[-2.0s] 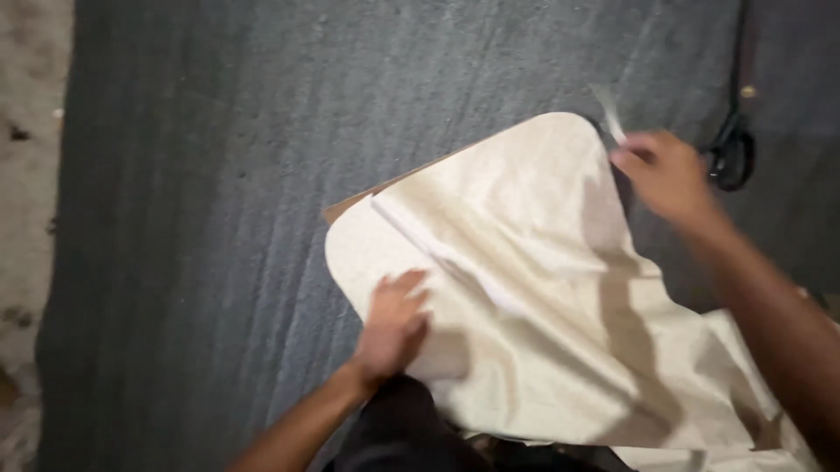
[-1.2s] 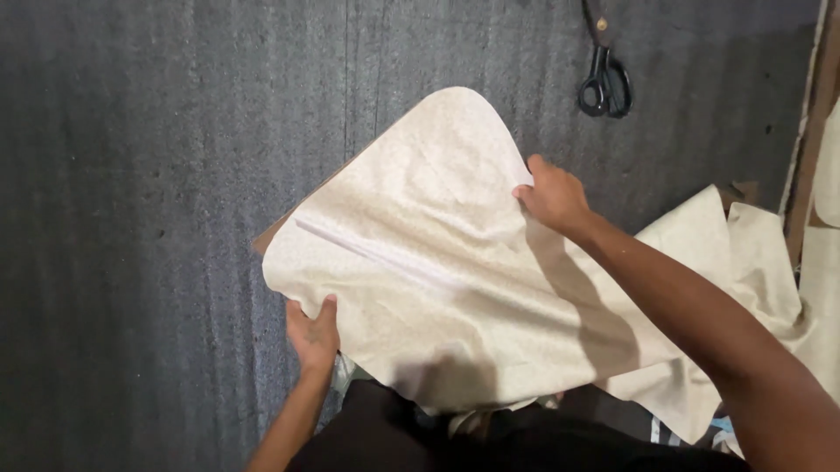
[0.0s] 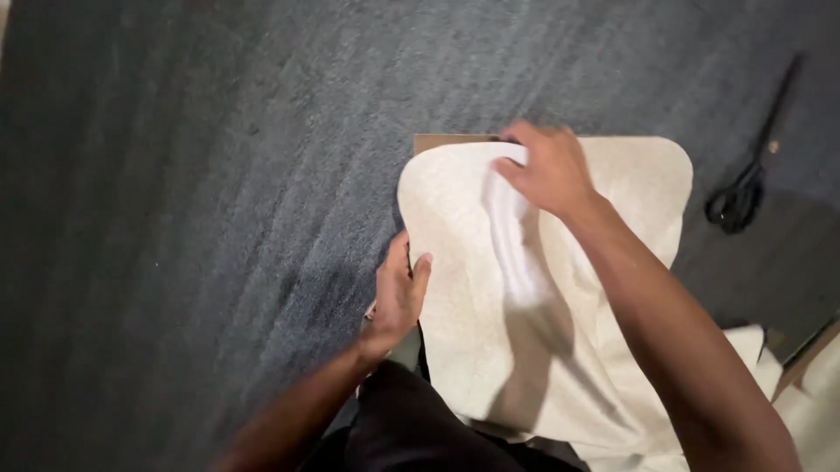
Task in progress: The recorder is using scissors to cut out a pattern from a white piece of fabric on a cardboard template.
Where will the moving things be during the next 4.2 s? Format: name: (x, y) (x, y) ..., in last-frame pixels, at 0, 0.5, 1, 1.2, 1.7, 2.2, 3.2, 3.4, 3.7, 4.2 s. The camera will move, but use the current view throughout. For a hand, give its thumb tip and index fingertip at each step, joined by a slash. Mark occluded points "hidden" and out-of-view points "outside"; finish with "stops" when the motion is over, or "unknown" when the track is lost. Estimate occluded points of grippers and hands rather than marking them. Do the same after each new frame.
large white fabric piece: (538, 288) (541, 272) (543, 268) (543, 265) (543, 270) (547, 266) (550, 272) (565, 268) (567, 281) (586, 303)
left hand: (425, 255)/(413, 228) (432, 254)/(415, 231) (428, 244)/(415, 235) (425, 239)/(417, 233) (426, 229)/(416, 230) (490, 207)/(489, 178) (505, 220)/(492, 170) (505, 216)/(492, 166) (471, 209)/(471, 174) (482, 240)/(481, 206)
right hand: (492, 166)/(504, 137) (520, 158)/(535, 152) (521, 150)/(535, 147) (520, 149)/(535, 148) (522, 149)/(533, 148) (523, 150)/(536, 148) (578, 143)/(585, 124) (523, 179)/(525, 150) (506, 197)/(517, 160) (518, 205)/(536, 166)

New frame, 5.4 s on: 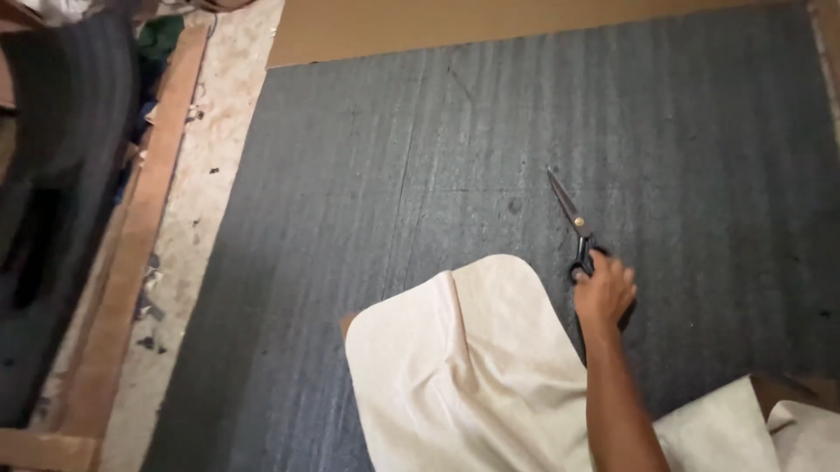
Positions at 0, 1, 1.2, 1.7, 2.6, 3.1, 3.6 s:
black tailor's scissors: (580, 231) (354, 399) (360, 390) (373, 427) (416, 381) (355, 436) (356, 421)
left hand: (343, 452)/(340, 445) outside outside outside outside outside outside
right hand: (580, 270)/(595, 251) (338, 436)/(359, 447) (342, 430)/(361, 446) (358, 455)/outside (408, 429)/(421, 442) outside (338, 453)/(342, 470)

